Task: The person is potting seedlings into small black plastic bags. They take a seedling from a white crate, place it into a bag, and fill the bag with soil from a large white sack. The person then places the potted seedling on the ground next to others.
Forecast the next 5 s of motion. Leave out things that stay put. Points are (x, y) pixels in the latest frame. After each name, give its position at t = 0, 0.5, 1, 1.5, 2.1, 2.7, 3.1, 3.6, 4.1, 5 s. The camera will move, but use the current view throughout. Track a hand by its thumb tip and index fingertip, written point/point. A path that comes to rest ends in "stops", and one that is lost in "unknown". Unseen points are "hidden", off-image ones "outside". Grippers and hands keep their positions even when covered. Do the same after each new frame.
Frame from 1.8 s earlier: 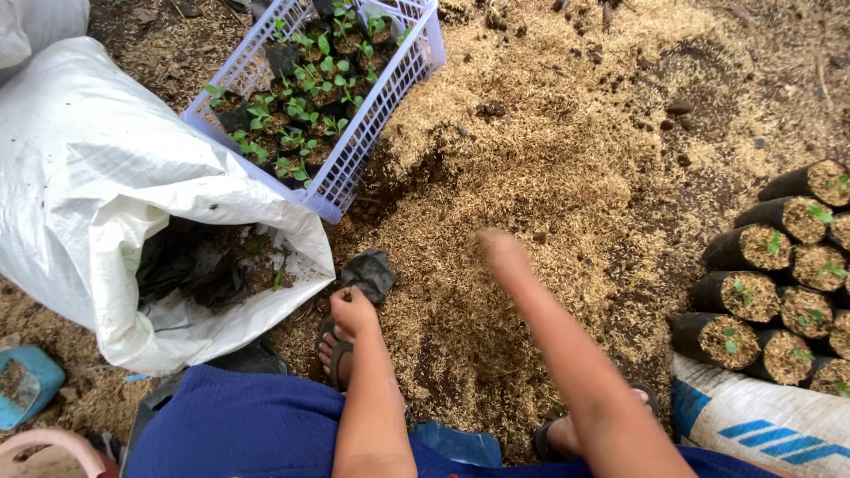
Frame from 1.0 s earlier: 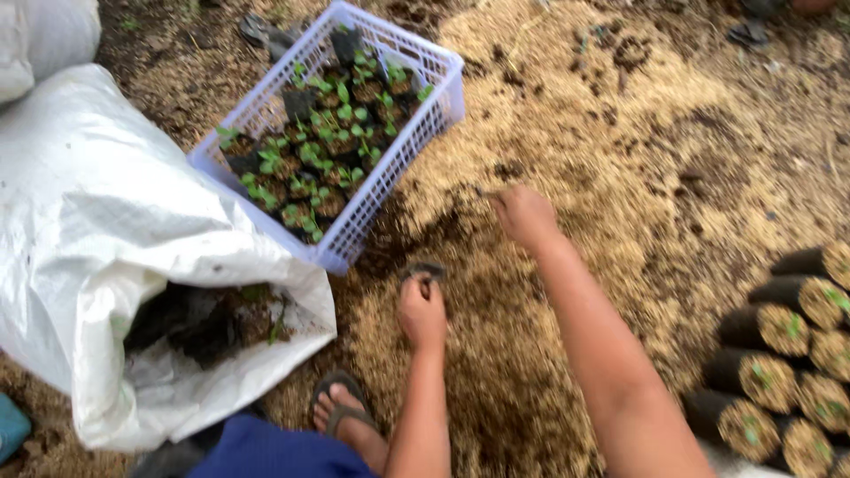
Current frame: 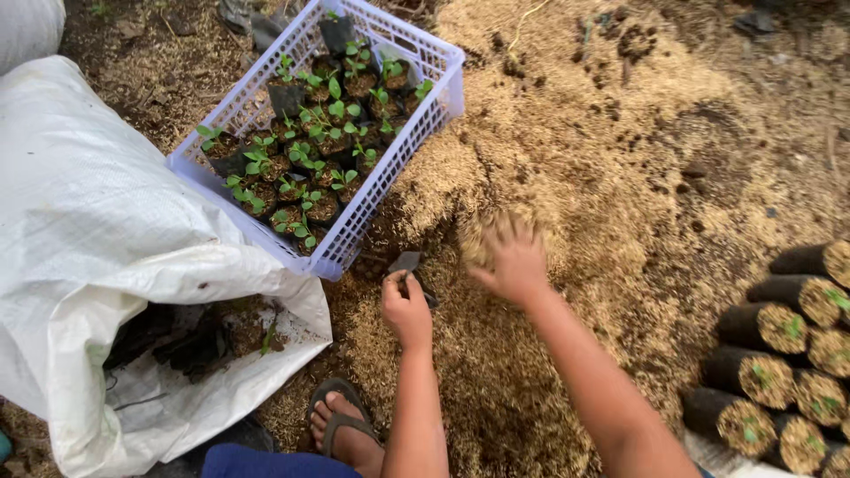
black plastic planting bag: (409, 272) (429, 298) (480, 320) (446, 310) (450, 308) (460, 305) (447, 307) (437, 287) (424, 293) (425, 304)
left hand: (408, 275)/(405, 275) (418, 294)/(419, 283) (460, 314)/(448, 294) (434, 295)/(428, 277) (438, 308)/(436, 289) (449, 302)/(449, 277) (435, 300)/(436, 282) (423, 284)/(426, 259) (413, 289)/(416, 261) (414, 294)/(416, 263)
right hand: (464, 272)/(481, 224) (558, 302)/(549, 287) (496, 334)/(487, 302) (522, 283)/(529, 272) (522, 232)/(538, 209) (525, 229)/(539, 216) (505, 286)/(514, 287) (420, 284)/(419, 275) (544, 187)/(558, 159) (517, 304)/(510, 283)

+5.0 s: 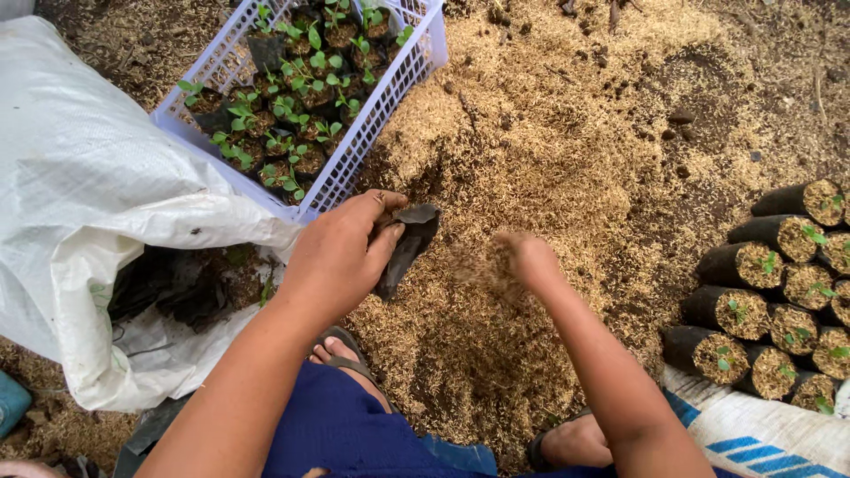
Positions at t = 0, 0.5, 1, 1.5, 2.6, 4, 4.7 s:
black plastic planting bag: (410, 239) (410, 237) (412, 228) (445, 244) (497, 283) (500, 274) (502, 269)
left hand: (400, 229)/(400, 201) (400, 230)/(401, 200) (390, 227)/(390, 205) (439, 264)/(434, 252) (491, 290)/(479, 272) (478, 275)/(469, 264) (476, 286)/(471, 272)
right hand: (508, 254)/(501, 236) (544, 222)/(541, 218) (495, 287)/(479, 271) (520, 283)/(534, 250) (540, 275)/(533, 263) (515, 298)/(511, 283) (501, 278)/(510, 266)

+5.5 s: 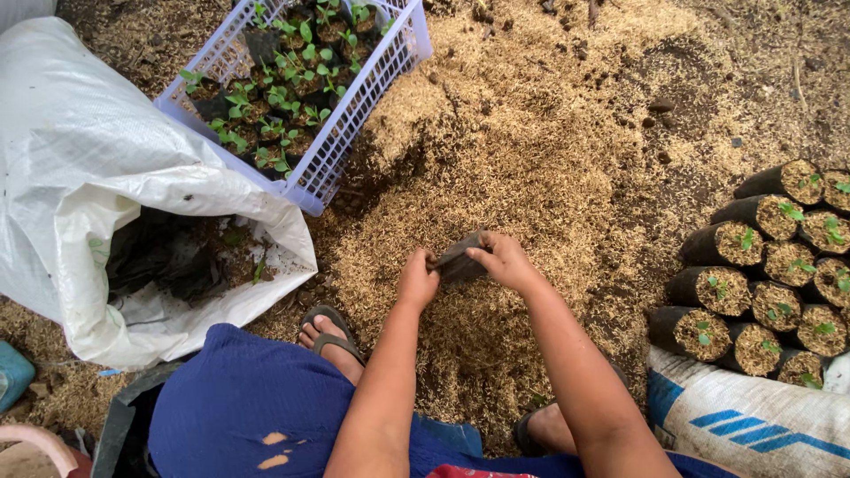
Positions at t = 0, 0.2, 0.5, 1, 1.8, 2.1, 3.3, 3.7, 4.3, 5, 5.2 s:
black plastic planting bag: (460, 260) (455, 258) (453, 263) (454, 268) (447, 294) (458, 268) (449, 266) (447, 263) (450, 262) stops
left hand: (438, 272)/(431, 260) (435, 269)/(430, 261) (435, 270)/(428, 263) (430, 273)/(431, 265) (423, 252)/(432, 271) (433, 261)/(435, 254) (430, 259)/(429, 255) (429, 263)/(422, 259) (426, 263)/(430, 257) (432, 243)/(427, 240) (449, 258)/(441, 253)
right hand: (468, 253)/(469, 254) (458, 262)/(460, 260) (457, 266)/(462, 278) (454, 260)/(451, 272) (444, 322)/(442, 308) (449, 312)/(456, 291) (442, 271)/(448, 277) (437, 278)/(440, 270) (460, 261)/(447, 265) (462, 253)/(459, 248) (485, 256)/(489, 218)

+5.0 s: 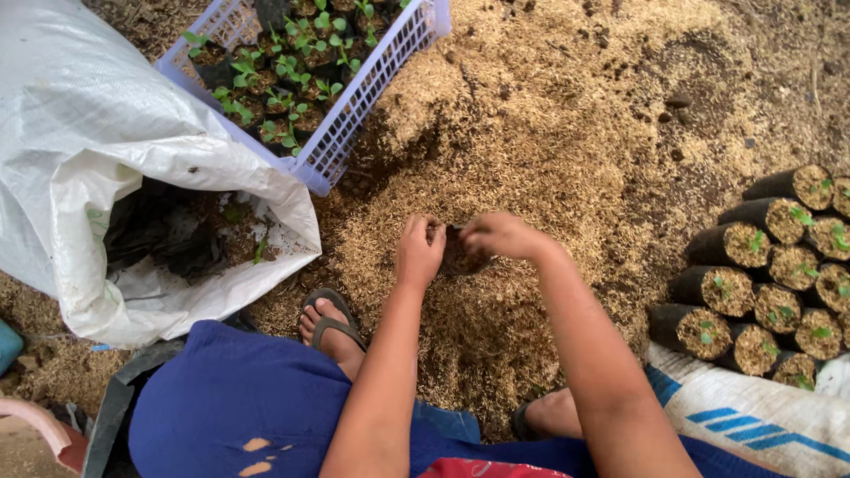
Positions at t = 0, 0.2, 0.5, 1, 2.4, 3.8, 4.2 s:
left hand: (442, 231)/(436, 228) (459, 248)/(451, 243) (444, 261)/(440, 246) (441, 270)/(443, 237) (450, 253)/(445, 247) (440, 253)/(450, 230) (436, 247)/(451, 225)
right hand: (473, 244)/(469, 239) (496, 249)/(502, 210) (495, 278)/(509, 231) (511, 260)/(515, 233) (499, 257)/(518, 234) (513, 214)/(515, 208) (482, 257)/(481, 256)

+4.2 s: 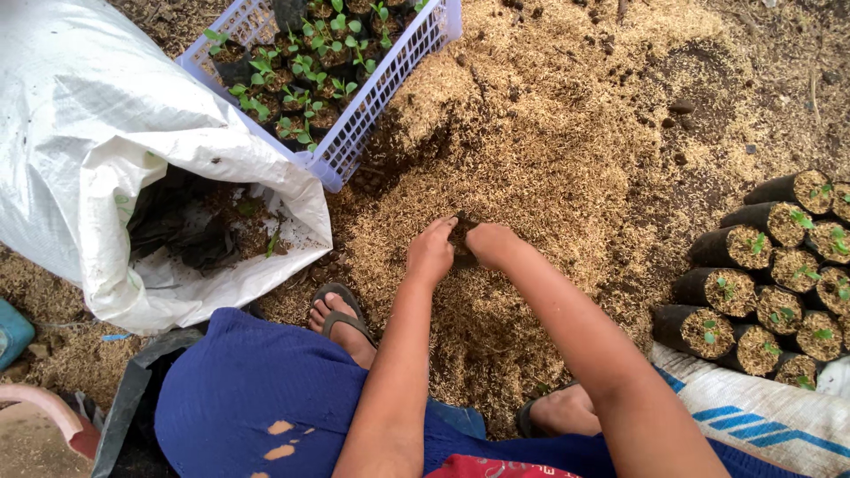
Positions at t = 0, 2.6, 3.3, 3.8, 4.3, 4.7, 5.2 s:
seedling with soil root ball: hidden outside (676, 83) (667, 119) (732, 115) (731, 109) (688, 133)
small black seedling bag: (288, 13) outside (640, 110) (633, 146) (684, 131) (681, 126) (645, 149)
left hand: (440, 244)/(455, 223) outside (584, 121)/(571, 98) (584, 110)/(621, 116) (627, 116)/(643, 124) (627, 116)/(647, 122) (605, 118)/(633, 116)
right hand: (485, 255)/(483, 254) (690, 205)/(694, 193) (608, 162)/(621, 115) (605, 210)/(630, 131) (646, 186)/(664, 120) (636, 174)/(654, 136) (629, 205)/(636, 131)

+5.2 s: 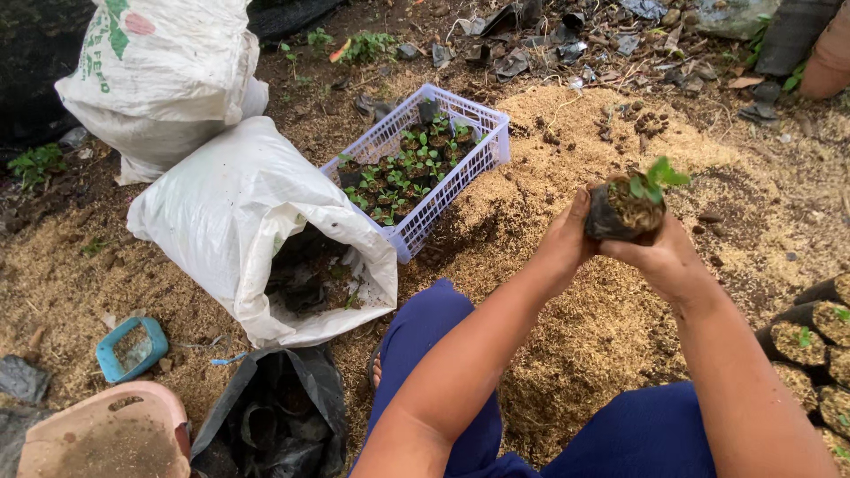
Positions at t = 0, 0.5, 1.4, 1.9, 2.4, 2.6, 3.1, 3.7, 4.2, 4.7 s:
seedling with soil root ball: (636, 203) (613, 240) (595, 210) (608, 229) (633, 233) (635, 233) (605, 228) (573, 236) (579, 245) (547, 283)
small black seedling bag: (614, 216) (576, 247) (568, 208) (591, 219) (636, 212) (639, 211) (639, 193) (483, 183) (289, 408) hidden
left hand: (578, 194)/(610, 198) (556, 200)/(582, 229) (550, 204)/(538, 205) (582, 204)/(568, 203) (642, 193)/(624, 197) (644, 185)/(626, 191) (648, 167)/(627, 171) (448, 177)/(437, 168) (261, 339)/(237, 325) (502, 294)/(499, 283)
right hand: (598, 248)/(601, 202) (589, 283)/(590, 199) (601, 205)/(577, 184) (631, 223)/(593, 201) (665, 244)/(629, 198) (675, 234)/(636, 183) (643, 227)/(618, 194) (610, 230)/(578, 214) (608, 232)/(586, 227) (549, 276)/(539, 266)

